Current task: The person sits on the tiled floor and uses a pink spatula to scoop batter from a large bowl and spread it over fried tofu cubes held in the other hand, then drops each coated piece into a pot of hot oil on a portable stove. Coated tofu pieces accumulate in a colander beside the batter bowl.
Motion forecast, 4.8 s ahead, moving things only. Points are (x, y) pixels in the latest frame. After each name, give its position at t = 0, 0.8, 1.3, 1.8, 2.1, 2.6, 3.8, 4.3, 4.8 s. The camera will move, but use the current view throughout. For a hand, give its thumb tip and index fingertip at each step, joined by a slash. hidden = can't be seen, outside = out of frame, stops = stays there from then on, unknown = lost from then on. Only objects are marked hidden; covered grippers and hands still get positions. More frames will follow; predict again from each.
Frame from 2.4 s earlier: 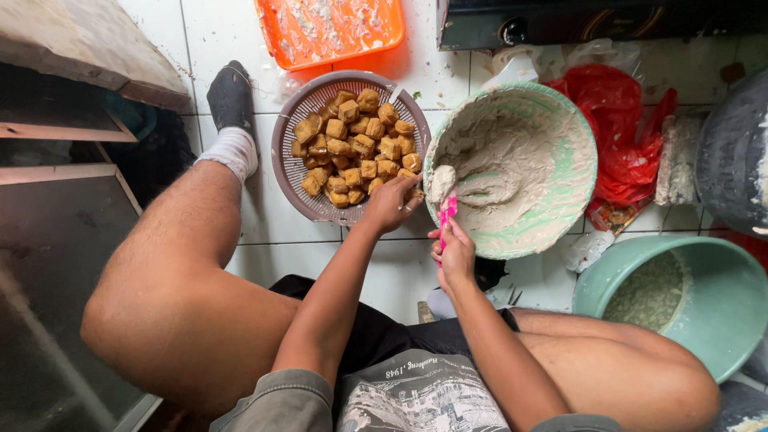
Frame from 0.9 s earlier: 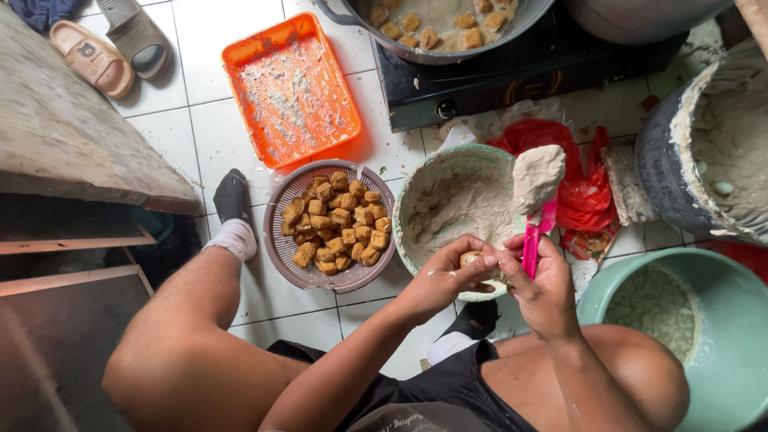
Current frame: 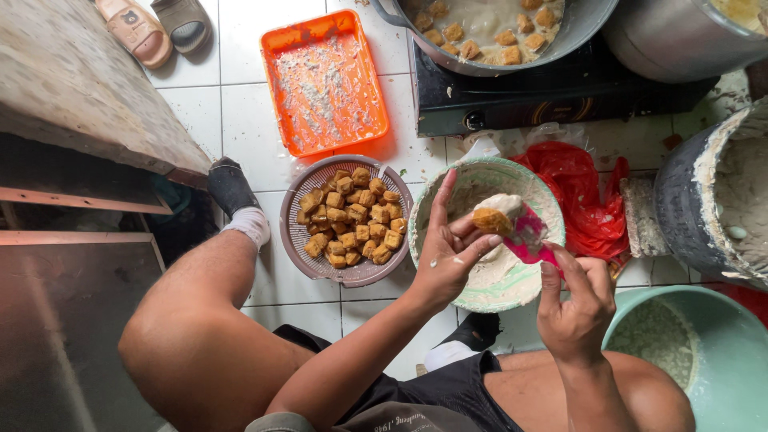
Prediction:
pink spatula: (532, 242) (550, 244) (567, 232) (581, 242) (581, 242) (583, 244) (537, 238) (546, 257) (509, 257)
fried tofu cube: (492, 220) (449, 191) outside hidden hidden hidden hidden hidden hidden
fried tofu cube: hidden hidden hidden hidden hidden (368, 205) (522, 238) (504, 227) (494, 200)
left hand: (496, 243)/(451, 175) (454, 216)/(429, 175) (431, 61)/(394, 48) (325, 236)/(311, 216) (331, 223)/(309, 190) (363, 206)/(365, 199) (519, 265)/(518, 216) (516, 248)/(510, 218) (481, 210)/(491, 189)
right hand: (544, 261)/(551, 246) (555, 261)/(523, 261) (570, 253)/(538, 254) (586, 256)/(556, 254) (584, 259)/(559, 256) (575, 261)/(558, 263) (547, 272)/(535, 268) (553, 272)/(563, 257) (539, 279)/(543, 264)

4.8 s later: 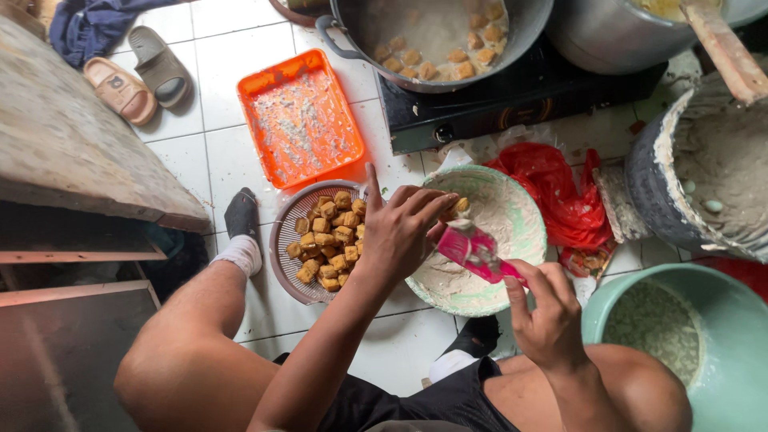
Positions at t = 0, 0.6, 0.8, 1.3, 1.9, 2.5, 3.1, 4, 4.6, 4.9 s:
pink spatula: (482, 258) (529, 222) (532, 223) (538, 234) (442, 280) (436, 250) (506, 241) (487, 238) (502, 253) (503, 257)
fried tofu cube: (458, 206) (430, 227) (417, 58) hidden hidden hidden hidden hidden hidden hidden
fried tofu cube: hidden hidden hidden hidden hidden (351, 258) (481, 264) (450, 226) (435, 242) (445, 247)
left hand: (449, 217)/(455, 196) (435, 215)/(444, 221) (417, 99)/(397, 81) (356, 286)/(324, 248) (339, 278)/(332, 272) (351, 262)/(344, 251) (472, 291)/(463, 283) (445, 246)/(445, 221) (442, 269)/(443, 206) (442, 276)/(452, 217)
right hand: (512, 276)/(515, 261) (541, 262)/(525, 255) (541, 262)/(524, 252) (536, 259)/(524, 249) (457, 291)/(449, 278) (435, 264)/(429, 254) (490, 272)/(489, 271) (500, 264)/(492, 251) (521, 266)/(526, 247) (522, 271)/(529, 253)

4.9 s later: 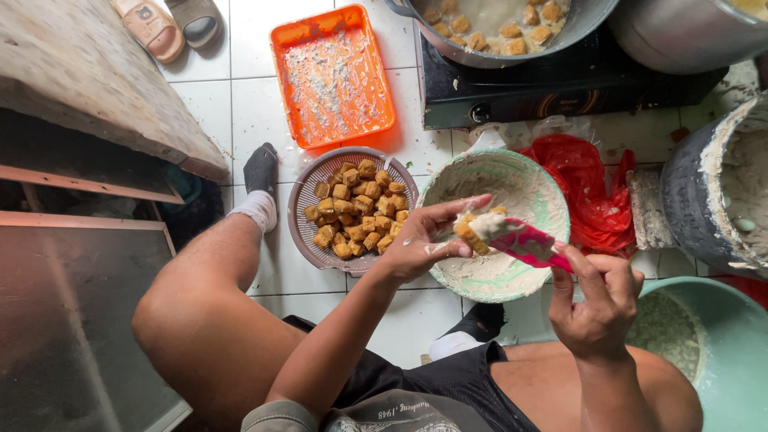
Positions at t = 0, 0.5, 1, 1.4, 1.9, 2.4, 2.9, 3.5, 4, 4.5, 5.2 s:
pink spatula: (535, 247) (531, 240) (611, 230) (601, 228) (536, 239) (494, 247) (442, 248) (527, 234) (562, 248) (551, 256) (539, 246)
fried tofu cube: (479, 229) (454, 208) (454, 173) hidden hidden hidden hidden hidden hidden hidden hidden
fried tofu cube: hidden hidden hidden hidden hidden hidden (342, 250) (438, 227) (521, 270) (490, 230) (493, 222)
left hand: (473, 258)/(489, 200) (465, 233)/(460, 200) (472, 172)/(452, 156) (439, 167)/(410, 101) unknown
right hand: (553, 263)/(563, 247) (555, 262)/(559, 247) (609, 255)/(576, 248) (607, 248)/(575, 246) (535, 227)/(527, 224) (499, 261)/(495, 248) (449, 259)/(444, 246) (509, 261)/(513, 266) (530, 274)/(533, 269) (542, 269)/(513, 274) (553, 262)/(561, 242)

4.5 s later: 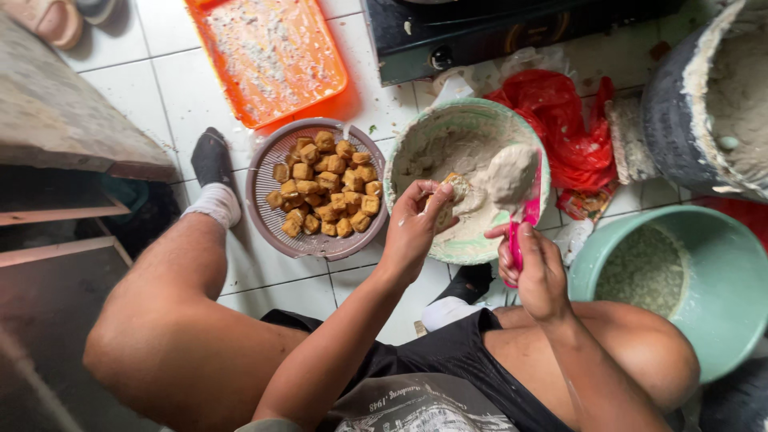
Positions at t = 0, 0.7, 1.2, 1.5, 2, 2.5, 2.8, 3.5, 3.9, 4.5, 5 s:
pink spatula: (527, 214) (513, 207) (530, 192) (522, 191) (517, 192) (546, 170) (553, 166) (464, 215) (422, 231) (526, 187) (536, 195)
fried tofu cube: (460, 193) (458, 188) (446, 188) (444, 145) (474, 167) (430, 194) outside hidden hidden hidden hidden
fried tofu cube: hidden hidden hidden hidden hidden hidden hidden hidden hidden (450, 186) (485, 221)
left hand: (447, 190)/(448, 196) (466, 216)/(462, 166) (455, 211)/(435, 138) (426, 165)/(450, 100) (476, 180)/(495, 105) (445, 190)/(437, 175) (410, 31)/(366, 30) (339, 235)/(330, 213) (337, 225)/(329, 217) (434, 182)/(456, 172) (474, 212)/(488, 202)
right hand: (518, 228)/(489, 237) (529, 222)/(535, 199) (536, 222)/(526, 206) (539, 217)/(544, 198) (527, 222)/(522, 207) (545, 207)/(531, 193) (555, 202)/(538, 187) (474, 229)/(471, 221) (425, 245)/(420, 237) (493, 215)/(493, 208) (501, 236)/(497, 217)

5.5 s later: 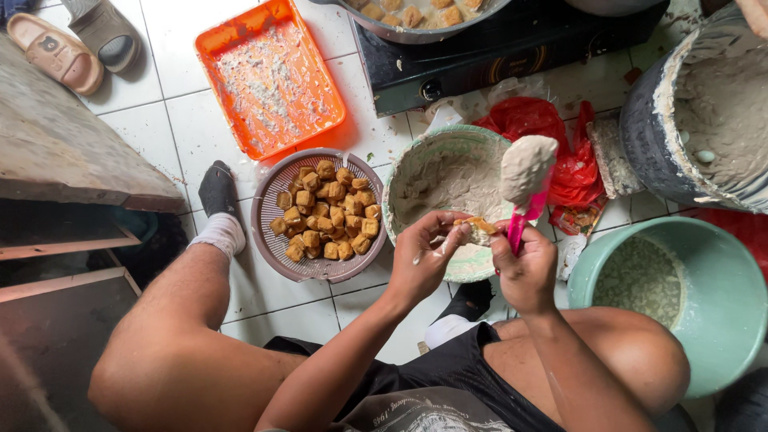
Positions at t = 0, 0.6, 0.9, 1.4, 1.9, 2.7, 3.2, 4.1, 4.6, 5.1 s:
pink spatula: (526, 210) (500, 213) (472, 210) (483, 210) (463, 207) (520, 195) (484, 238) (455, 218) (539, 200) (482, 216)
fried tofu cube: (479, 229) (447, 198) (433, 186) (411, 196) (409, 210) hidden hidden hidden hidden hidden
fried tofu cube: hidden hidden hidden hidden hidden hidden hidden (364, 217) (459, 235) (448, 199)
left hand: (469, 230)/(469, 220) (438, 210)/(448, 209) (425, 205)/(434, 195) (431, 214)/(420, 184) (413, 218)/(403, 194) (351, 154)/(327, 131) (338, 252)/(329, 239) (366, 214)/(358, 216) (466, 226)/(468, 230) (450, 228)/(449, 191)
right hand: (495, 237)/(493, 233) (499, 232)/(477, 240) (492, 229)/(488, 211) (510, 229)/(510, 207) (484, 235)/(474, 223) (516, 212)/(494, 211) (493, 249)/(494, 251) (458, 241)/(452, 236) (502, 231)/(508, 232) (501, 236)/(497, 219)

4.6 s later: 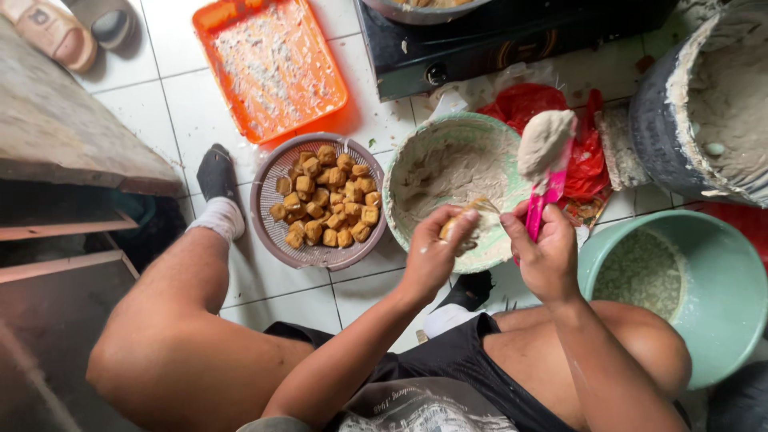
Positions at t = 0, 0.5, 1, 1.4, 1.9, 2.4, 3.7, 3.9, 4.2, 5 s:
pink spatula: (547, 188) (488, 204) (496, 206) (468, 219) (522, 184) (528, 171) (479, 184) (478, 158) (509, 113) (586, 196)
fried tofu cube: (463, 223) (454, 185) (432, 191) (418, 194) (423, 188) hidden hidden hidden hidden hidden
fried tofu cube: hidden hidden hidden hidden hidden hidden (338, 242) (336, 237) (349, 230) (460, 262)
left hand: (471, 214)/(473, 219) (456, 215)/(455, 178) (445, 209)/(436, 182) (423, 212)/(415, 183) (435, 196)/(428, 189) (399, 108)/(382, 81) (339, 257)/(342, 239) (343, 257)/(336, 235) (350, 226)/(345, 216) (468, 259)/(468, 254)
right hand: (508, 220)/(513, 221) (507, 224)/(504, 207) (520, 219)/(521, 202) (495, 239)/(495, 220) (530, 216)/(521, 203) (531, 208)/(516, 196) (474, 181)/(467, 177) (476, 162)/(467, 160) (511, 132)/(503, 131) (563, 239)/(585, 239)

